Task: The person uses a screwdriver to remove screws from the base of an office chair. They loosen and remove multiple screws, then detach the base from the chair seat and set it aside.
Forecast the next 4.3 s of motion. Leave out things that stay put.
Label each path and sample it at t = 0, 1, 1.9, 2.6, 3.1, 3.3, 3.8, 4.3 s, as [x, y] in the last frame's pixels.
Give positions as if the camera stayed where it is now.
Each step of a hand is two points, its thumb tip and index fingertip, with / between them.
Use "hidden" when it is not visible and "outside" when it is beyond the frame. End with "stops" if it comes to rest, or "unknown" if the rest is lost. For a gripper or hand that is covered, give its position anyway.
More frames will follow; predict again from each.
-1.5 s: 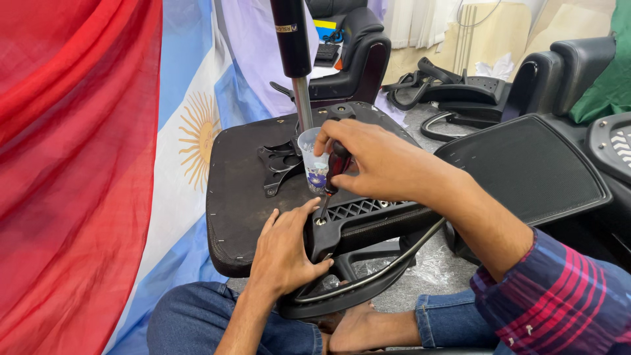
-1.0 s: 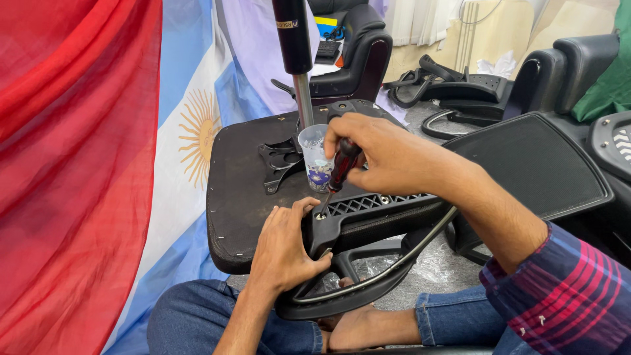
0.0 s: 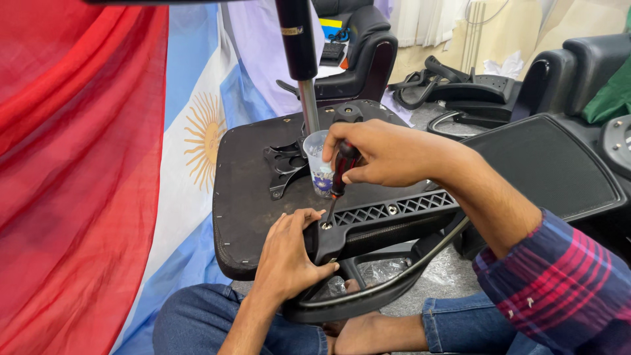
red and black screwdriver: [340, 181] [339, 180] [327, 184] [397, 187] [382, 196] [381, 195] [388, 200] [383, 191]
black lattice chair armrest: [388, 223] [385, 222] [380, 236] [377, 237] [377, 230] [381, 230] [386, 230] [389, 227]
left hand: [334, 266]/[315, 217] [331, 262]/[313, 218] [313, 264]/[308, 214] [327, 252]/[300, 205] [326, 238]/[301, 208] [332, 235]/[305, 204] [331, 264]/[316, 200] [332, 259]/[315, 216]
right hand: [345, 178]/[330, 160] [332, 187]/[327, 161] [332, 187]/[320, 170] [417, 170]/[419, 173] [387, 203]/[390, 201] [389, 200]/[392, 199] [393, 206]/[388, 192] [398, 195]/[393, 182]

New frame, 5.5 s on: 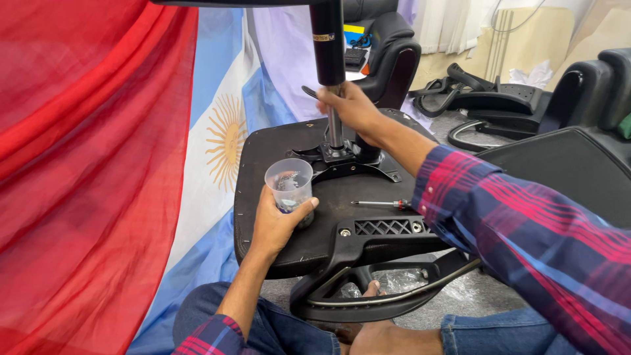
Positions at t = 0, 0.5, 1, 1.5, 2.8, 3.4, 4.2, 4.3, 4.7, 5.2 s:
clear plastic cup of screws: [291, 189] [290, 190] [293, 187] [293, 189] [429, 156] [549, 170] [598, 199] [598, 201] [605, 207] [584, 205]
wheeled chair base with gas lift and mounting plate: [331, 79] [358, 79] [402, 80] [406, 75] outside [626, 174] outside outside [609, 198] [595, 200]
left hand: [314, 202]/[292, 175] [312, 200]/[290, 176] [312, 199]/[289, 175] [313, 202]/[292, 177] [431, 177]/[403, 147] [540, 204]/[509, 160] [589, 237]/[557, 189] [588, 239]/[557, 189] [598, 244]/[565, 195] [575, 244]/[547, 198]
right hand: [318, 95]/[324, 94] [343, 97]/[347, 104] [380, 91]/[386, 98] [378, 82]/[387, 97] [619, 152]/outside [591, 192]/[605, 207] [626, 212]/[627, 223] [629, 220]/outside [582, 235]/[584, 249] [569, 243]/[573, 252]

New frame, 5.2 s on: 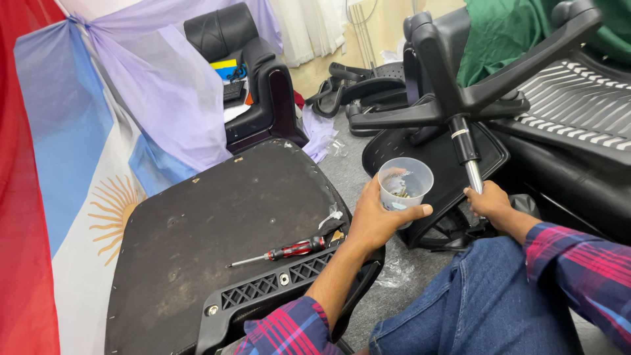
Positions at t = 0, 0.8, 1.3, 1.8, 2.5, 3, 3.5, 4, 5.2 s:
red and black screwdriver: [281, 252] [281, 252] [281, 252] [281, 252] [280, 254] [277, 246] [213, 287] [128, 311] [139, 303]
clear plastic cup of screws: [404, 186] [401, 188] [383, 196] [301, 239] [139, 268] [55, 303] stops
wheeled chair base with gas lift and mounting plate: [466, 150] [471, 189] [465, 200] [440, 198] [300, 291] stops
left hand: [427, 213]/[402, 176] [428, 226]/[405, 181] [423, 224]/[401, 182] [398, 221]/[371, 178] [274, 222]/[255, 194] [204, 244]/[177, 242] [246, 342]/[225, 276] [251, 315]/[225, 275] [255, 306]/[228, 273]
right hand: [466, 191]/[472, 198] [474, 223]/[484, 230] [486, 236]/[483, 239] [457, 207]/[465, 203] [317, 244]/[318, 228] [322, 220]/[323, 214] [274, 246]/[278, 235] [210, 262]/[209, 248] [192, 270]/[194, 259]

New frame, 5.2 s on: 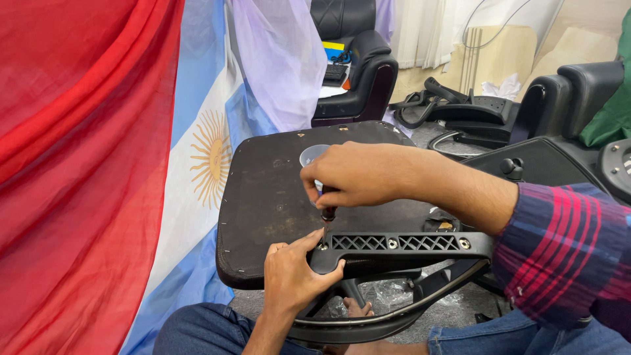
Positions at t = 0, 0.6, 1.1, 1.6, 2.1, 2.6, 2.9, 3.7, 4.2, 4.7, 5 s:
red and black screwdriver: [328, 209] [330, 209] [325, 204] [316, 201] [329, 198] [327, 202] [332, 199] [342, 210] [339, 205] [338, 207] [332, 208]
left hand: [342, 265]/[322, 228] [340, 264]/[327, 231] [324, 234]/[328, 225] [330, 227]/[323, 218] [335, 227]/[323, 224] [339, 281]/[317, 227] [337, 265]/[308, 238] [336, 266]/[311, 239] [338, 264]/[311, 241] [337, 264]/[309, 243] [338, 264]/[307, 246]
right hand: [324, 208]/[324, 200] [317, 200]/[323, 179] [329, 212]/[300, 182] [309, 195]/[302, 165] [310, 191]/[313, 166] [313, 199]/[329, 177] [334, 197]/[327, 183] [340, 213]/[341, 205] [343, 207]/[336, 202] [345, 212]/[330, 199] [330, 214]/[327, 206]

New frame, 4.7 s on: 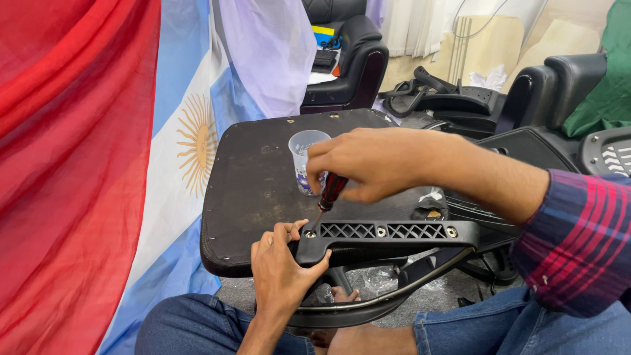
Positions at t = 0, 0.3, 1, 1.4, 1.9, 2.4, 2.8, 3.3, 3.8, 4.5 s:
red and black screwdriver: [329, 195] [323, 197] [319, 199] [314, 198] [322, 192] [326, 190] [317, 199] [327, 194] [323, 191] [313, 190]
left hand: [327, 254]/[299, 233] [328, 254]/[297, 236] [330, 254]/[299, 234] [331, 253]/[299, 235] [331, 252]/[297, 234] [334, 263]/[304, 234] [332, 264]/[300, 218] [324, 271]/[306, 220] [328, 255]/[310, 223] [323, 225]/[321, 215]
right hand: [337, 200]/[321, 187] [322, 203]/[318, 194] [309, 194]/[309, 172] [322, 204]/[308, 206] [314, 189]/[317, 179] [323, 198]/[318, 178] [321, 213]/[310, 192] [322, 195]/[317, 174] [320, 194]/[313, 184] [305, 202]/[318, 168]

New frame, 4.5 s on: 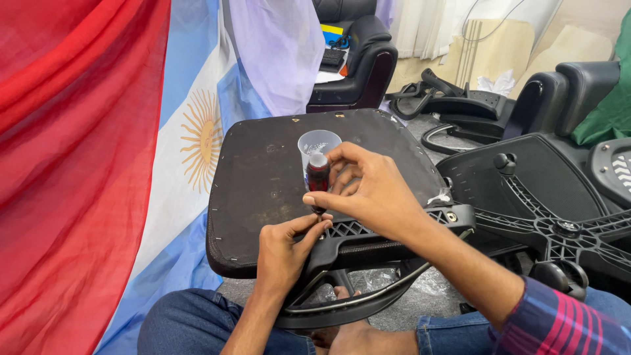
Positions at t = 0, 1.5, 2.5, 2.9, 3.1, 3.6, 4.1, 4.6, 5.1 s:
left hand: [327, 224]/[325, 214] [327, 279]/[317, 215] [317, 226]/[321, 216] stops
right hand: [311, 201]/[324, 167] [325, 201]/[315, 195] [316, 196]/[304, 167] [317, 194]/[294, 169] [315, 184]/[306, 156] [315, 179]/[300, 159] [316, 190]/[295, 171] [307, 183]/[300, 157] [324, 182]/[306, 162]

